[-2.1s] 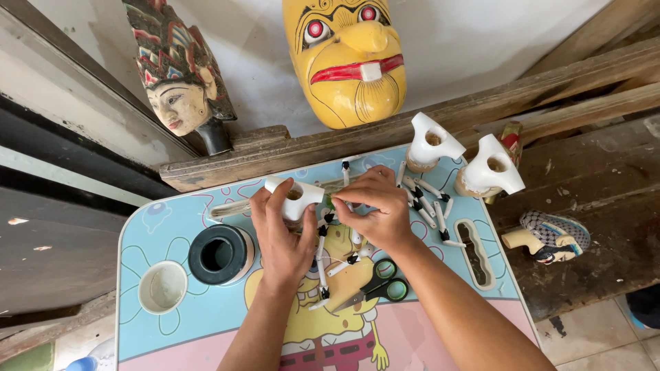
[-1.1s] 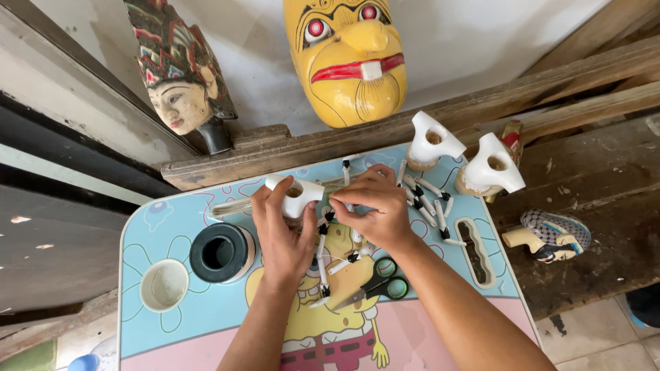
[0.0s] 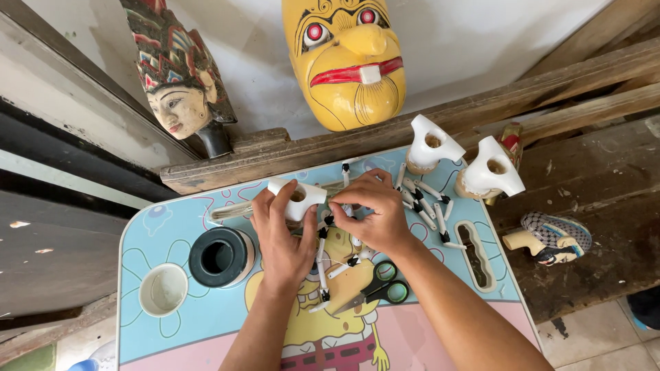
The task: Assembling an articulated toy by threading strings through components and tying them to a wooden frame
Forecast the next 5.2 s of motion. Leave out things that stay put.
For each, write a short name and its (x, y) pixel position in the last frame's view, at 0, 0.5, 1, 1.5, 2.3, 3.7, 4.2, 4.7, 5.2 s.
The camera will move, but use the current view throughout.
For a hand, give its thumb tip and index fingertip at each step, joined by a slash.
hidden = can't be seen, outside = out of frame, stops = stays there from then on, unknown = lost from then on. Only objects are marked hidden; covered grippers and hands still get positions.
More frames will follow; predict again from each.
right hand: (331, 202)/(329, 203) (333, 196)/(331, 196) (337, 195)/(337, 195) (338, 191)/(335, 191) (340, 194)/(334, 192) (338, 201)/(339, 200) (336, 200)/(337, 198) (335, 199)/(334, 196) (331, 197)/(334, 186)

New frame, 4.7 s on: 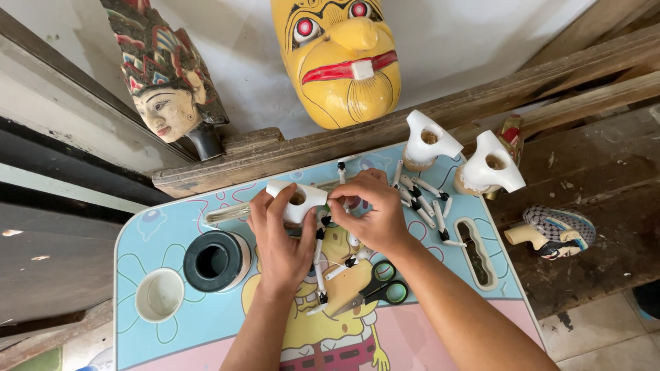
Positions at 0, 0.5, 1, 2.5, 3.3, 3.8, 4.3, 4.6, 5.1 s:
right hand: (329, 200)/(328, 196) (326, 197)/(328, 186) (324, 208)/(331, 194) (334, 196)/(329, 192) (336, 203)/(328, 188) (351, 195)/(335, 187) (342, 197)/(331, 191) (333, 197)/(328, 189) (331, 198)/(328, 192)

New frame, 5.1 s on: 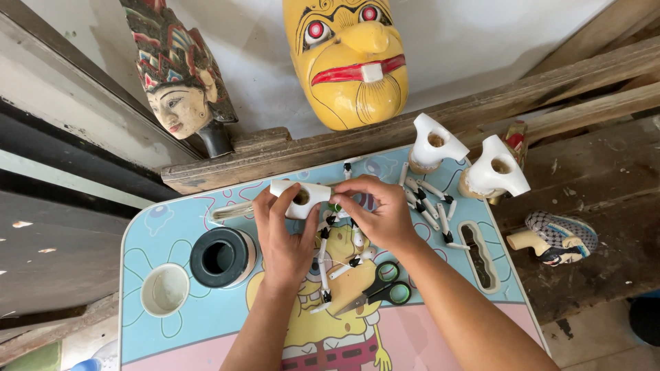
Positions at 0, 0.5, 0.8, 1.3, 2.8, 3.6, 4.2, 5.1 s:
white wooden puppet torso: (301, 198) (306, 197) (305, 196) (303, 199) (307, 207) (296, 209) (291, 211) (301, 209)
thin white string: hidden hidden hidden hidden hidden (322, 216) (339, 202) (337, 194)
left hand: (314, 205)/(294, 184) (318, 206)/(307, 191) (317, 204)/(309, 195) (312, 209)/(305, 205) (295, 218)/(297, 219) (277, 218)/(279, 220) (275, 219)/(278, 220) (276, 231)/(281, 230)
right hand: (338, 198)/(335, 191) (331, 200)/(329, 185) (329, 201)/(325, 186) (329, 203)/(324, 190) (323, 210)/(321, 193) (336, 219)/(327, 209) (343, 203)/(343, 202) (352, 190)/(341, 186)

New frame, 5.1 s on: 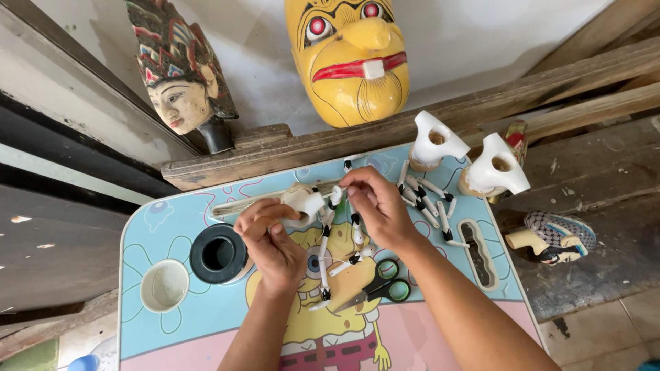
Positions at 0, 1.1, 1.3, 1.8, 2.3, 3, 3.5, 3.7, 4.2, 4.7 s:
white wooden puppet torso: (302, 206) (315, 211) (317, 211) (317, 206) (321, 203) (322, 195) stops
thin white string: (338, 192) (320, 211) (316, 215) (312, 211) (316, 207) (319, 199) (316, 201) stops
left hand: (277, 227)/(282, 227) (275, 241)/(278, 237) (268, 240)/(273, 235) (250, 243)/(260, 238) (237, 243)/(241, 238) (261, 233)/(266, 228) (300, 233)/(301, 219) (312, 224)/(295, 206) (326, 228)/(303, 213) (321, 217)/(308, 203)
right hand: (352, 188)/(341, 183) (324, 227)/(322, 200) (328, 220)/(329, 194) (330, 216)/(331, 191) (332, 211)/(334, 188) (334, 200)/(337, 177) stops

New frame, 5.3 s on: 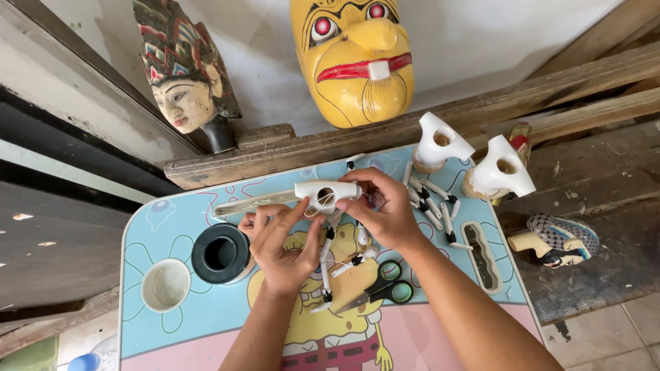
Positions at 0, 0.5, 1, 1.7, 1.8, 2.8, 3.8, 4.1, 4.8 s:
white wooden puppet torso: (327, 195) (327, 195) (326, 195) (327, 194) (328, 192) (326, 194) (322, 205) stops
thin white string: (318, 203) (316, 203) (315, 204) (319, 201) (321, 199) (322, 200) (316, 215) (313, 219) (303, 218)
left hand: (322, 213)/(309, 199) (320, 211)/(302, 198) (320, 211)/(298, 205) (267, 233)/(267, 240) (261, 234)/(260, 242) (318, 210)/(303, 186) (314, 223)/(308, 221) (300, 232)/(299, 231) (309, 219)/(294, 189)
right hand: (337, 203)/(341, 181) (337, 202)/(341, 179) (337, 204)/(340, 180) (338, 201)/(341, 179) (341, 197)/(343, 176) (337, 199)/(340, 177) (331, 209)/(334, 189) stops

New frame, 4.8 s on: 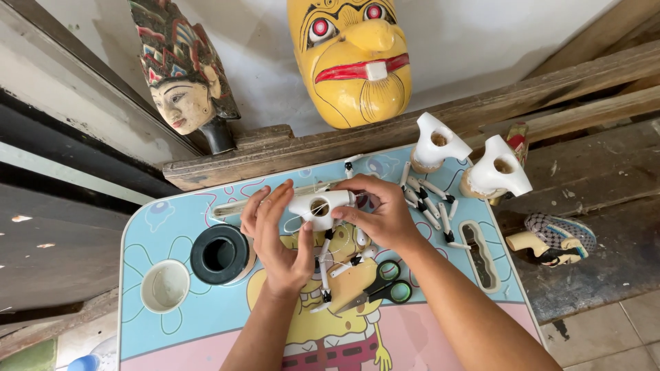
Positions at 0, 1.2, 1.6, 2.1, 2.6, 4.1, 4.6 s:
white wooden puppet torso: (320, 207) (324, 207) (319, 209) (320, 212) (321, 214) (331, 216) (336, 214)
thin white string: (302, 218) (302, 227) (304, 223) (310, 233) (301, 227) (327, 187) (334, 177)
left hand: (308, 219)/(293, 189) (309, 218)/(315, 200) (316, 218)/(311, 212) (319, 225)/(318, 215) (318, 220)/(305, 204) (325, 199)/(314, 174) (332, 190)/(326, 180)
right hand: (330, 213)/(332, 190) (329, 212)/(330, 191) (326, 212)/(328, 192) (330, 215)/(330, 195) (328, 219)/(328, 197) (343, 218)/(340, 176) (333, 185)/(327, 171)

